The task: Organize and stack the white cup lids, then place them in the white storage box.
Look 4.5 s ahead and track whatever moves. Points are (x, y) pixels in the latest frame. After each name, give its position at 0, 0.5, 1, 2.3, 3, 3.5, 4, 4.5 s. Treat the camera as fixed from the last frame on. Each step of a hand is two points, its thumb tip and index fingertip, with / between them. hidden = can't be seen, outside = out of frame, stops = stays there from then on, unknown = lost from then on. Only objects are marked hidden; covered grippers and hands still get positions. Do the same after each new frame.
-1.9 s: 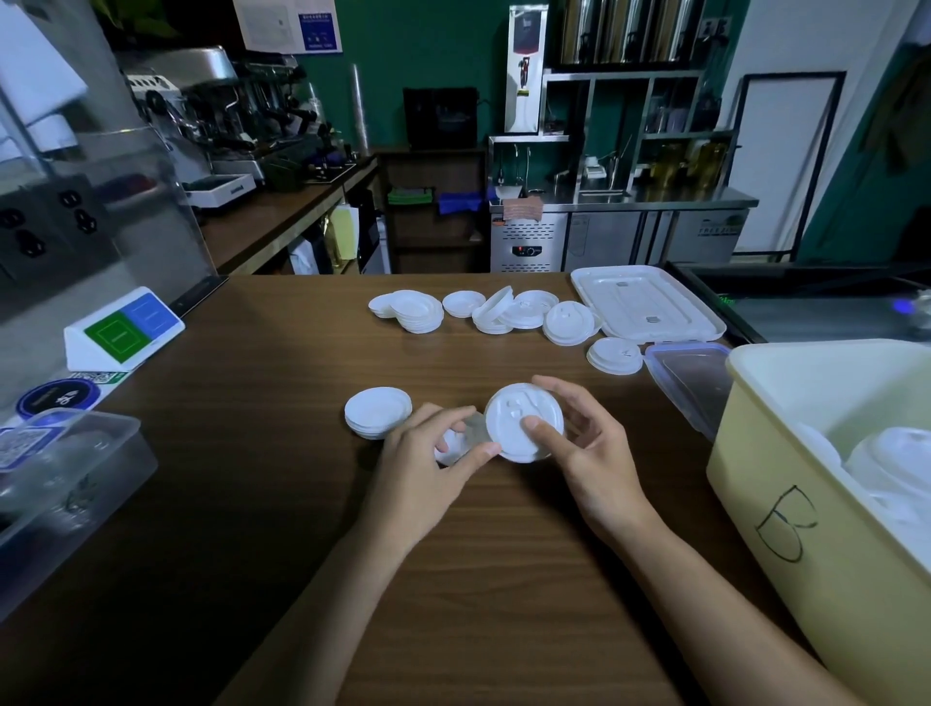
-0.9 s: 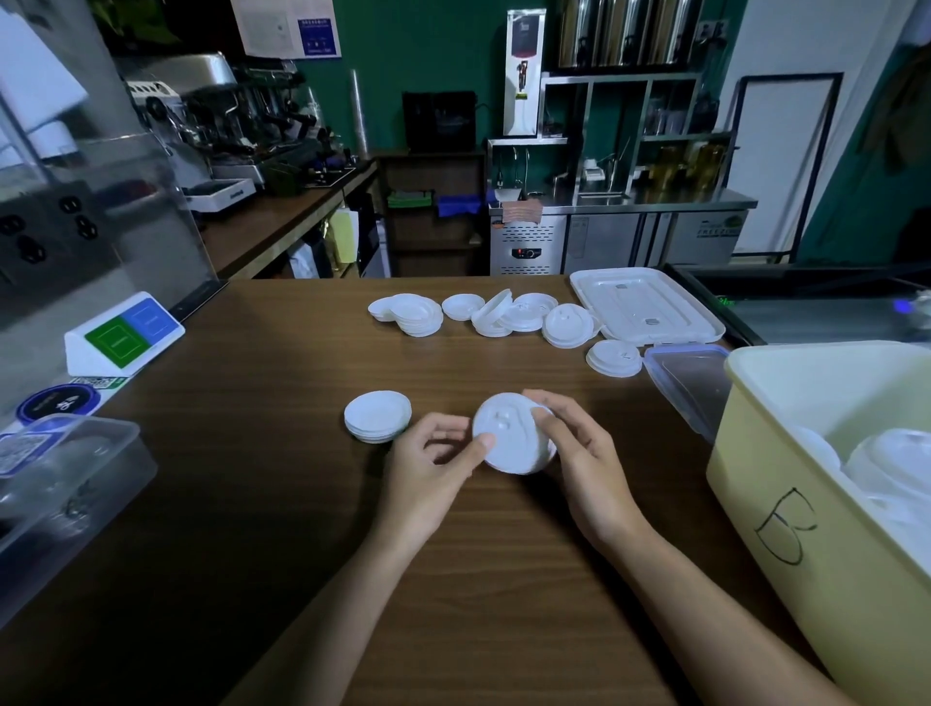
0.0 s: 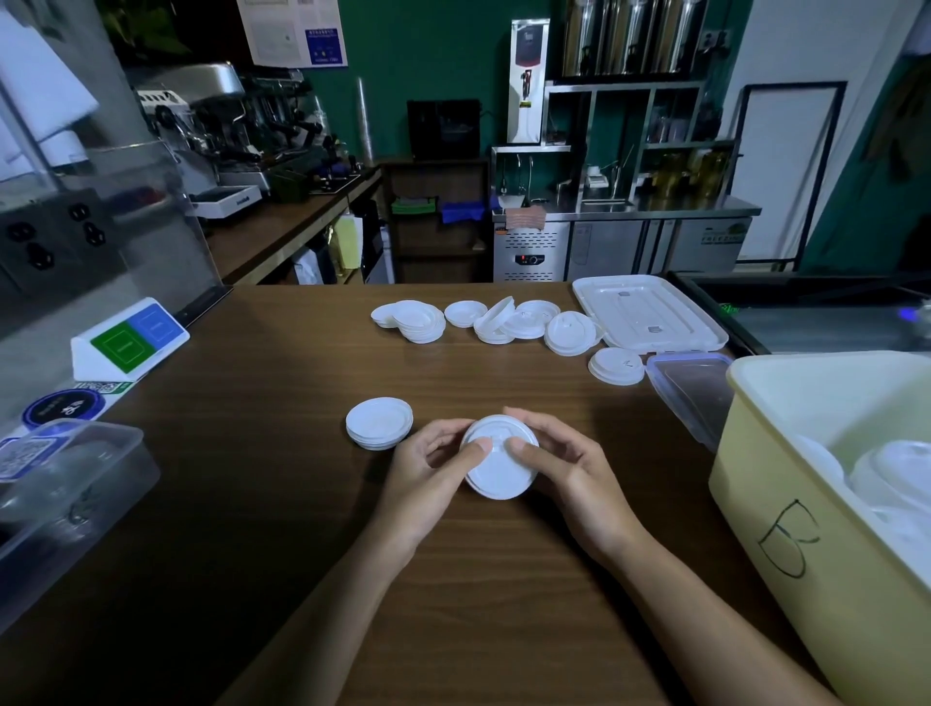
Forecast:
stack of white cup lids: (499, 457) (500, 458) (509, 441) (529, 441) (501, 446) (509, 446) (529, 433) (516, 449)
white cup lid: (380, 419) (380, 419) (383, 420) (478, 439) (499, 445) hidden hidden hidden
white cup lid: (380, 432) (380, 432) (380, 432) (380, 432) (380, 432) (431, 441) (445, 429) (493, 458)
left hand: (483, 444)/(479, 424) (488, 445)/(478, 424) (388, 448)/(387, 426) (460, 436)/(466, 388) (480, 436)/(475, 409) (459, 452)/(439, 426) (437, 440)/(437, 429) (467, 440)/(472, 394)
right hand: (509, 441)/(505, 414) (519, 437)/(513, 411) (509, 450)/(520, 406) (532, 423)/(524, 403) (523, 433)/(511, 402) (513, 446)/(516, 407) (530, 434)/(538, 399) (525, 423)/(511, 408)

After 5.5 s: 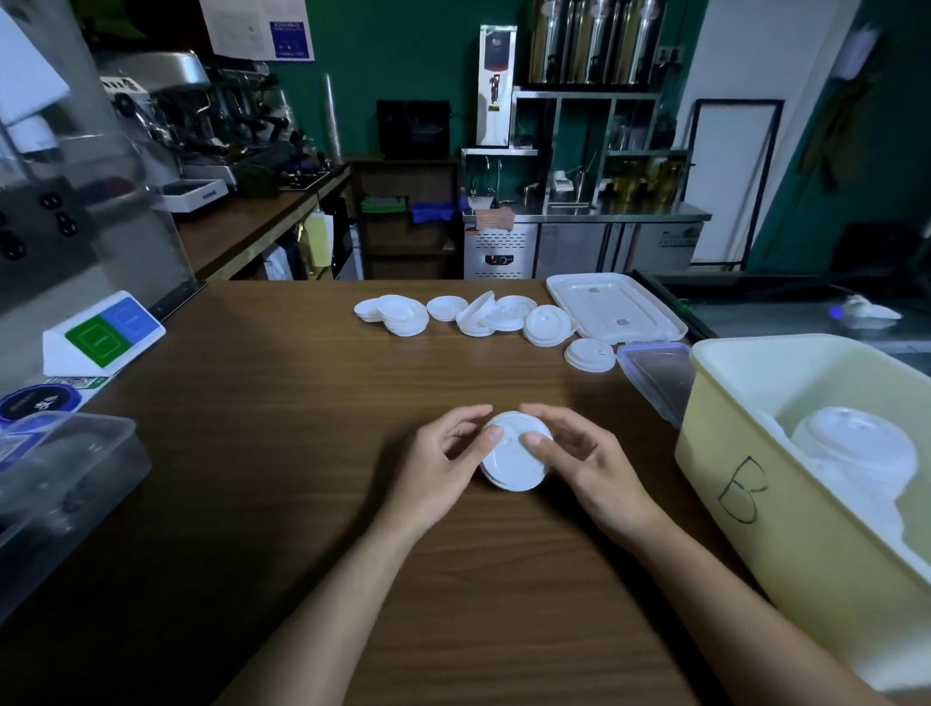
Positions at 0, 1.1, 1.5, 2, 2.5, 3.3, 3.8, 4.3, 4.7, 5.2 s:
stack of white cup lids: (515, 451) (600, 425) (602, 419) (602, 428) (581, 428) (603, 394) (600, 394) (599, 395) (568, 411) (564, 411)
short stack of white cup lids: (591, 355) (587, 359) (561, 371) (600, 412) (589, 419) hidden hidden hidden hidden hidden
white cup lid: (547, 323) (547, 323) (547, 323) (547, 323) (547, 323) (547, 323) (561, 322) (522, 372) (480, 417) (524, 421)
white cup lid: (512, 311) (512, 311) (512, 311) (512, 311) (512, 311) (512, 311) (512, 311) (546, 356) (523, 383) (523, 383)
left hand: (495, 428)/(492, 410) (587, 373)/(579, 364) (568, 372)/(548, 352) (585, 421)/(571, 410) (570, 410)/(567, 388) (541, 360)/(541, 330) (571, 338)/(565, 318) (534, 389)/(516, 379) (505, 449)/(484, 380) (530, 459)/(520, 385)
right hand: (531, 439)/(523, 412) (621, 409)/(613, 393) (609, 416)/(622, 396) (620, 410)/(607, 396) (603, 416)/(593, 396) (605, 387)/(611, 365) (606, 391)/(611, 368) (599, 389)/(610, 367) (570, 413)/(568, 386) (563, 398)/(555, 377)

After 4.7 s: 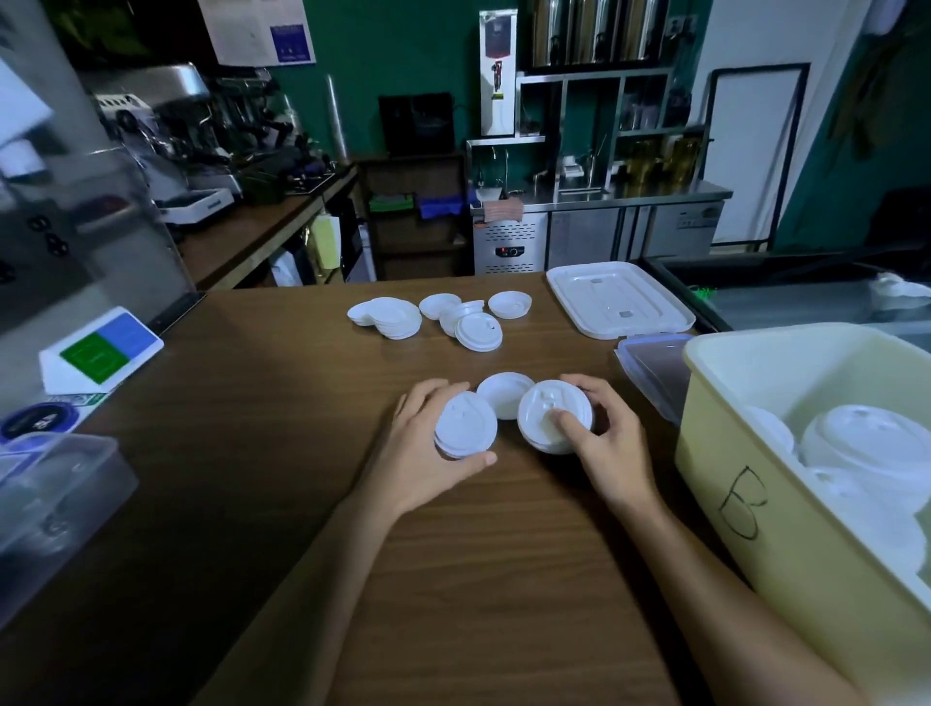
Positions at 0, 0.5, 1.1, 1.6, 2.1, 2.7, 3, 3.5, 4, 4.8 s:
stack of white cup lids: (554, 416) (550, 416) (536, 425) (543, 422) (524, 432) (522, 434) (530, 430) (553, 420) (545, 411) (527, 426)
white cup lid: (465, 424) (507, 427) (535, 423) hidden hidden hidden hidden hidden hidden hidden
white cup lid: hidden (464, 438) (469, 428) (463, 410) (519, 425) hidden hidden hidden hidden hidden
white cup lid: (505, 395) (505, 395) (505, 395) (505, 395) (505, 395) (505, 395) (505, 395) (487, 404) (476, 394) (526, 424)
left hand: (490, 458)/(468, 385) (514, 469)/(501, 391) (513, 451)/(488, 377) (475, 428)/(456, 392) (522, 443)/(489, 416) (498, 420)/(489, 409) (504, 420)/(498, 404) (496, 441)/(488, 424) (449, 407)/(459, 373) (508, 426)/(498, 386)
right hand: (556, 419)/(555, 389) (548, 403)/(541, 379) (530, 417)/(536, 378) (547, 414)/(544, 386) (523, 418)/(522, 392) (534, 414)/(531, 375) (524, 433)/(530, 390) (546, 421)/(549, 386) (544, 411)/(551, 375) (533, 416)/(528, 387)

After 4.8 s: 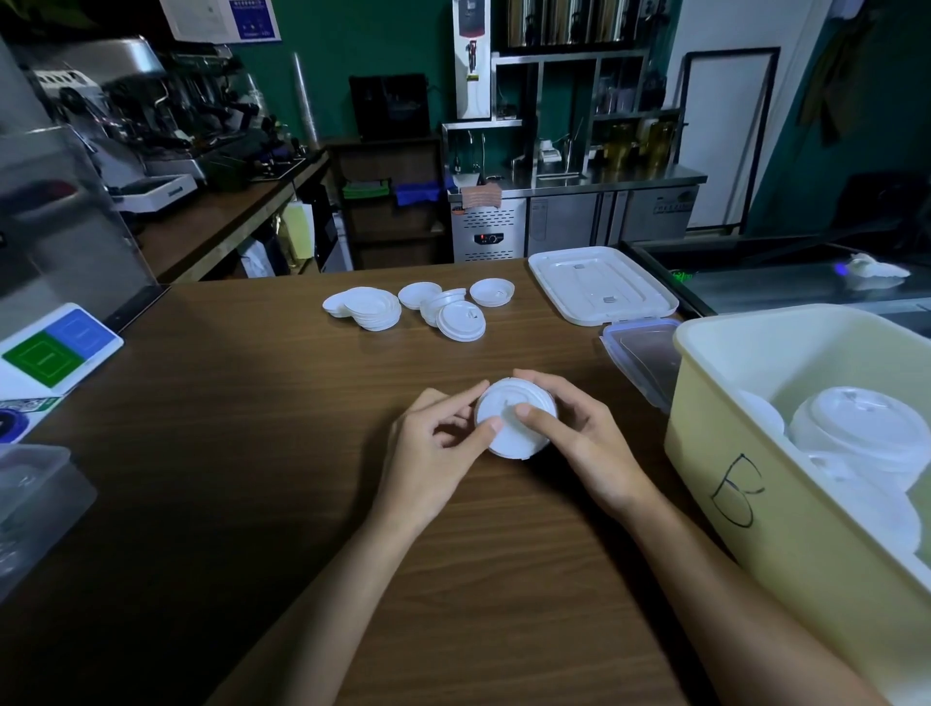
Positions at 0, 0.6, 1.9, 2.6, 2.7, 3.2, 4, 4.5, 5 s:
stack of white cup lids: (515, 418) (505, 415) (546, 367) (531, 387) (530, 384) (502, 402) (482, 407) (490, 404) (482, 414)
short stack of white cup lids: (461, 320) (461, 320) (461, 320) (461, 320) (461, 320) (461, 320) (418, 400) (393, 449) (444, 415)
white cup lid: (492, 291) (492, 291) (490, 303) (456, 423) (446, 420) (476, 404) (477, 406) hidden hidden
white cup lid: (441, 306) (441, 306) (420, 312) (378, 377) stops
left hand: (495, 419)/(483, 377) (486, 413)/(479, 386) (500, 332)/(480, 322) (460, 443)/(440, 446) (446, 429)/(441, 424) (441, 403)/(444, 390) (453, 405)/(448, 382) (424, 474)/(408, 423) (480, 415)/(442, 366)
right hand: (521, 408)/(515, 378) (506, 420)/(508, 377) (540, 364)/(556, 340) (530, 384)/(535, 355) (526, 381)/(534, 348) (514, 383)/(493, 365) (483, 402)/(480, 370) (488, 398)/(488, 368) (486, 408)/(469, 377)

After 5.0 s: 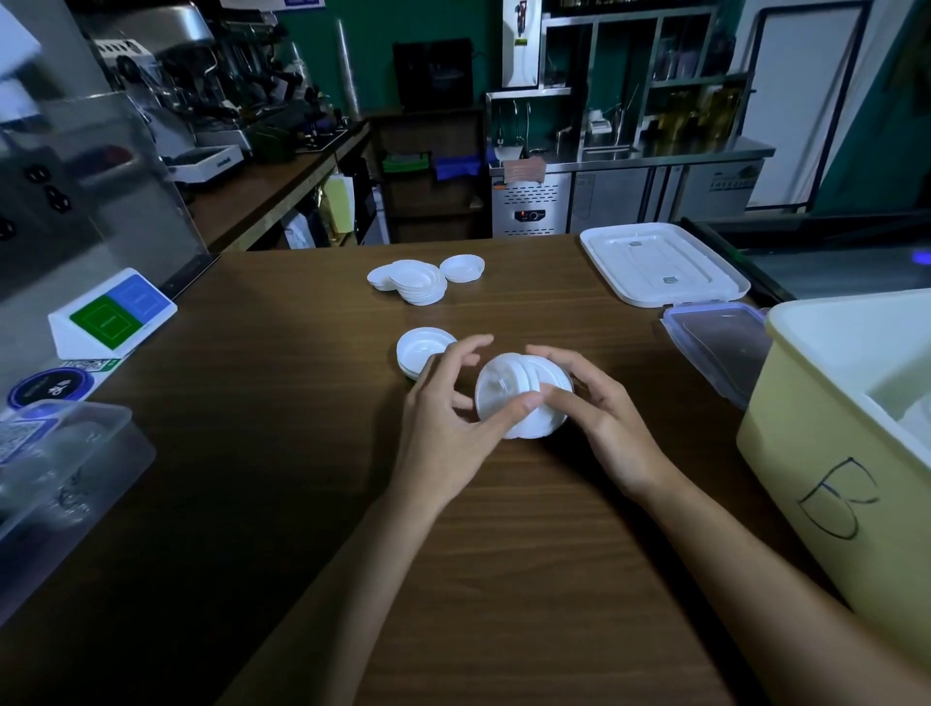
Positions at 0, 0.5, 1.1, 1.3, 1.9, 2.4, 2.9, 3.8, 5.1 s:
stack of white cup lids: (538, 396) (543, 389) (529, 400) (525, 398) (533, 388) (546, 375) (548, 381) (543, 384) (553, 374)
short stack of white cup lids: (508, 395) (518, 391) (529, 397) (525, 396) hidden hidden hidden hidden hidden
white cup lid: (425, 351) (425, 351) (425, 351) (425, 351) (439, 370) (467, 348) (513, 377) hidden hidden
white cup lid: hidden hidden hidden hidden hidden (477, 398) (470, 396) (458, 392) (484, 360)
left hand: (540, 397)/(498, 343) (513, 397)/(497, 349) (505, 388)/(505, 369) (505, 383)/(503, 365) (432, 398)/(448, 373) (450, 361)/(447, 337) (495, 385)/(488, 361) (474, 395)/(468, 379) (469, 369)/(466, 344)
right hand: (543, 390)/(525, 356) (551, 384)/(529, 348) (549, 384)/(528, 353) (541, 387)/(526, 356) (547, 377)/(538, 350) (555, 364)/(552, 333) (555, 367)/(543, 339) (550, 370)/(545, 345) (558, 361)/(558, 338)

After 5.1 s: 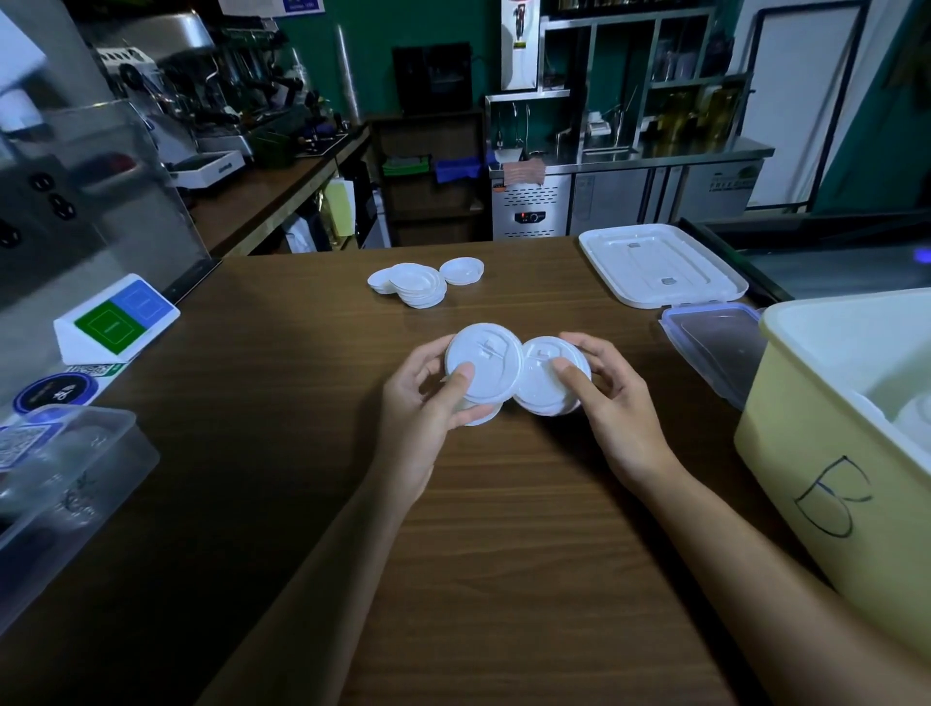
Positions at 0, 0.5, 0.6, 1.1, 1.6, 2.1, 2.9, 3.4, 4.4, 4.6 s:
stack of white cup lids: (551, 376) (533, 384) (533, 387) (533, 390) (549, 384) (546, 380) (535, 382) (520, 387) (541, 328) (539, 329)
white cup lid: (483, 362) (527, 384) (531, 387) (533, 389) hidden hidden hidden hidden hidden hidden
white cup lid: (477, 409) (477, 409) (477, 409) (477, 409) (480, 387) (467, 379) (522, 383) (512, 388) hidden hidden
left hand: (468, 371)/(465, 346) (508, 388)/(492, 373) (511, 390)/(493, 376) (515, 389)/(507, 362) (498, 419)/(484, 387) (461, 399)/(456, 390) (502, 386)/(491, 375) (512, 382)/(502, 367) (466, 294)/(465, 265) (473, 287)/(460, 270)
right hand: (555, 363)/(556, 340) (552, 364)/(541, 346) (541, 373)/(538, 349) (543, 378)/(539, 350) (546, 374)/(551, 348) (554, 370)/(554, 342) (534, 381)/(536, 346) (536, 383)/(531, 349) (540, 325)/(555, 298) (537, 328)/(553, 301)

